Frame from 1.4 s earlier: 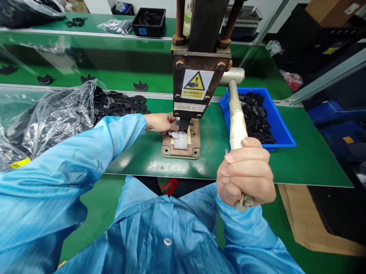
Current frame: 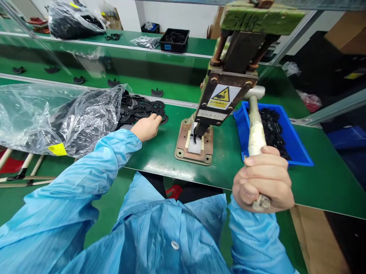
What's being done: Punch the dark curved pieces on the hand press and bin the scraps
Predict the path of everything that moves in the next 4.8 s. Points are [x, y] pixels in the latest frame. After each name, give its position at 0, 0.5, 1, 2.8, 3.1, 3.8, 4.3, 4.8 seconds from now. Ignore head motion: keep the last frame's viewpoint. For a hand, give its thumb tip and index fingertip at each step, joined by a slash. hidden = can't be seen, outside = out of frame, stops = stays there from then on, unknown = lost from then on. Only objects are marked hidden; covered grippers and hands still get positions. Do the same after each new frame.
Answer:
tape-wrapped press lever: [257, 137] [251, 136] [245, 136] [277, 131] [317, 83] outside stops
dark curved piece: [195, 135] [195, 135] [195, 135] [195, 135] [185, 143] [191, 163] [185, 162] [185, 168]
dark curved piece: [163, 119] [172, 133] [189, 129] [189, 135] [180, 143] [183, 160] [179, 161] [181, 167]
left hand: [159, 125]/[160, 123] [173, 136]/[174, 130] [189, 134]/[189, 134] [191, 133]/[188, 136] [181, 139]/[176, 144] [186, 159]/[178, 165] [181, 156]/[175, 155] [180, 154]/[175, 150]
right hand: [245, 184]/[244, 185] [244, 183]/[247, 186] [246, 182]/[246, 184] [314, 157]/[336, 144] [266, 134]/[313, 112] [186, 165]/[186, 162] [187, 167]/[187, 163] [186, 171]/[185, 166]

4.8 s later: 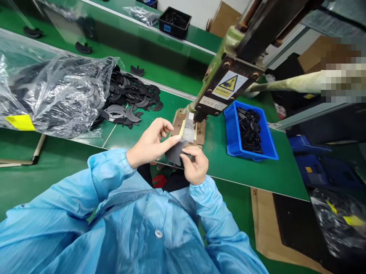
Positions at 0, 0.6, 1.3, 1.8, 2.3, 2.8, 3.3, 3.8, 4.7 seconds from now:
dark curved piece: [178, 154] [174, 106] [177, 80] stops
dark curved piece: [174, 154] [174, 106] [177, 80] stops
small black plastic strip: hidden hidden hidden hidden hidden hidden hidden [262, 134] [183, 156]
left hand: [179, 139]/[174, 135] [178, 105]/[169, 107] [176, 106]/[177, 104] [181, 94]/[180, 93] [176, 111]/[177, 106] [172, 125]/[173, 119] [172, 123]/[174, 117] [172, 123]/[174, 118] [181, 161]/[185, 157]
right hand: [181, 156]/[181, 151] [210, 156]/[213, 150] [208, 155]/[207, 151] [207, 156]/[206, 152] [210, 157]/[207, 155] [256, 139]/[262, 137] [249, 140]/[254, 138] [259, 130]/[264, 128] [190, 158]/[191, 154]

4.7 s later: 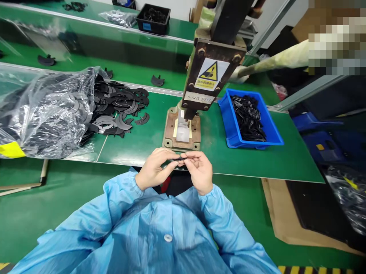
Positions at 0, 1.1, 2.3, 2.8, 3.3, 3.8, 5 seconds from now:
tape-wrapped press lever: [297, 54] [356, 47] [244, 116] stops
small black plastic strip: [179, 158] [184, 123] [184, 124] [184, 124] [184, 124] hidden hidden
dark curved piece: [142, 119] [142, 119] [152, 117] [172, 113] [180, 120] stops
left hand: [177, 164]/[180, 158] [181, 124]/[182, 126] [151, 123]/[150, 119] [173, 117]/[164, 119] [187, 122]/[177, 119] [187, 123]/[180, 119] [129, 116]/[133, 114]
right hand: [186, 160]/[187, 155] [272, 97]/[266, 99] [229, 154]/[227, 158] [233, 155]/[229, 159] [233, 156]/[228, 160] [234, 158]/[229, 160] [236, 153]/[228, 156]

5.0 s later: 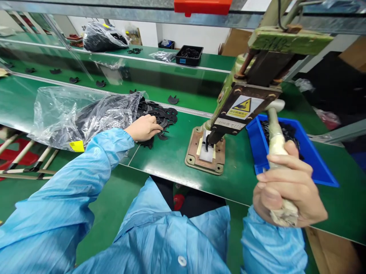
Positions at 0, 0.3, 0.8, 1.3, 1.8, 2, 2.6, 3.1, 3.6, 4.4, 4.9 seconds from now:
tape-wrapped press lever: [277, 148] [277, 149] [274, 147] [272, 147] [272, 146] [272, 146] [272, 144] [272, 144] [365, 98] [361, 98] [361, 98]
dark curved piece: [206, 142] [206, 142] [206, 142] [206, 142] [206, 142] [206, 142] [206, 142] [206, 142] [202, 145] [193, 171] [193, 167]
dark curved piece: [162, 135] [178, 140] [197, 138] [200, 140] [200, 140] [200, 139] [201, 140] [200, 140] [193, 144] [184, 167] [188, 176]
left hand: [159, 131]/[162, 130] [177, 143]/[182, 135] [200, 141]/[197, 138] [204, 142]/[202, 139] [204, 142]/[200, 140] [204, 142]/[198, 140] [206, 142]/[198, 140] [206, 143]/[200, 142] [203, 144]/[193, 145] [196, 168]/[186, 167] [195, 167]/[182, 170]
right hand: [269, 186]/[258, 187] [266, 186]/[260, 190] [265, 186]/[260, 188] [265, 185]/[259, 189] [265, 186]/[260, 190] [266, 185]/[262, 191] [267, 188]/[258, 190] [268, 186]/[259, 191] [291, 135]/[348, 113] [196, 173]/[197, 168] [197, 175]/[196, 170]

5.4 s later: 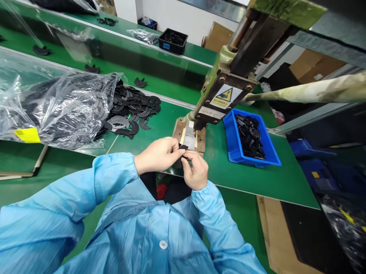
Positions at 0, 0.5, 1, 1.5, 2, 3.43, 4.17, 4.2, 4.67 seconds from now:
tape-wrapped press lever: [309, 92] [309, 92] [309, 92] [309, 92] [309, 92] [309, 92] [334, 99] [332, 103] [250, 133]
dark curved piece: [183, 150] [186, 158] [179, 91] [163, 87] stops
dark curved piece: [178, 160] [184, 157] [179, 91] [163, 87] stops
small black plastic strip: hidden hidden hidden hidden [247, 135] [181, 163] [190, 134] stops
left hand: [185, 153]/[173, 156] [190, 148]/[181, 151] [179, 96]/[175, 95] [178, 132]/[177, 129] [174, 145]/[174, 142] [180, 167]/[181, 162] [185, 134]/[189, 135] stops
right hand: [184, 161]/[182, 157] [192, 161]/[193, 155] [209, 160]/[208, 156] [218, 156]/[212, 153] [244, 136]/[249, 134] [185, 166]/[184, 161] [351, 107]/[323, 112] [344, 116]/[317, 119] [237, 174]/[234, 170]

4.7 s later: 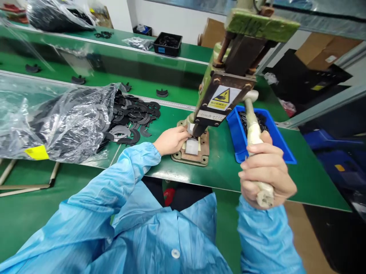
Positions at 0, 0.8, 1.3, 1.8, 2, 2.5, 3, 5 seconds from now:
tape-wrapped press lever: [254, 137] [255, 138] [261, 140] [265, 139] [266, 140] [269, 141] [268, 140] hidden
dark curved piece: [134, 138] [150, 134] [171, 134] [187, 132] [188, 134] [191, 135] [191, 130] [193, 134]
left hand: [187, 139]/[191, 138] [148, 136]/[152, 133] [177, 134]/[165, 135] [188, 135]/[179, 132] [193, 135]/[184, 135] [197, 135]/[187, 135] [201, 138]/[195, 136] [150, 139]/[149, 132]
right hand: [244, 184]/[240, 178] [244, 180]/[241, 183] [248, 181]/[243, 183] [250, 182]/[244, 184] [250, 182]/[244, 184] [254, 187]/[243, 186] [256, 187]/[244, 185] unknown

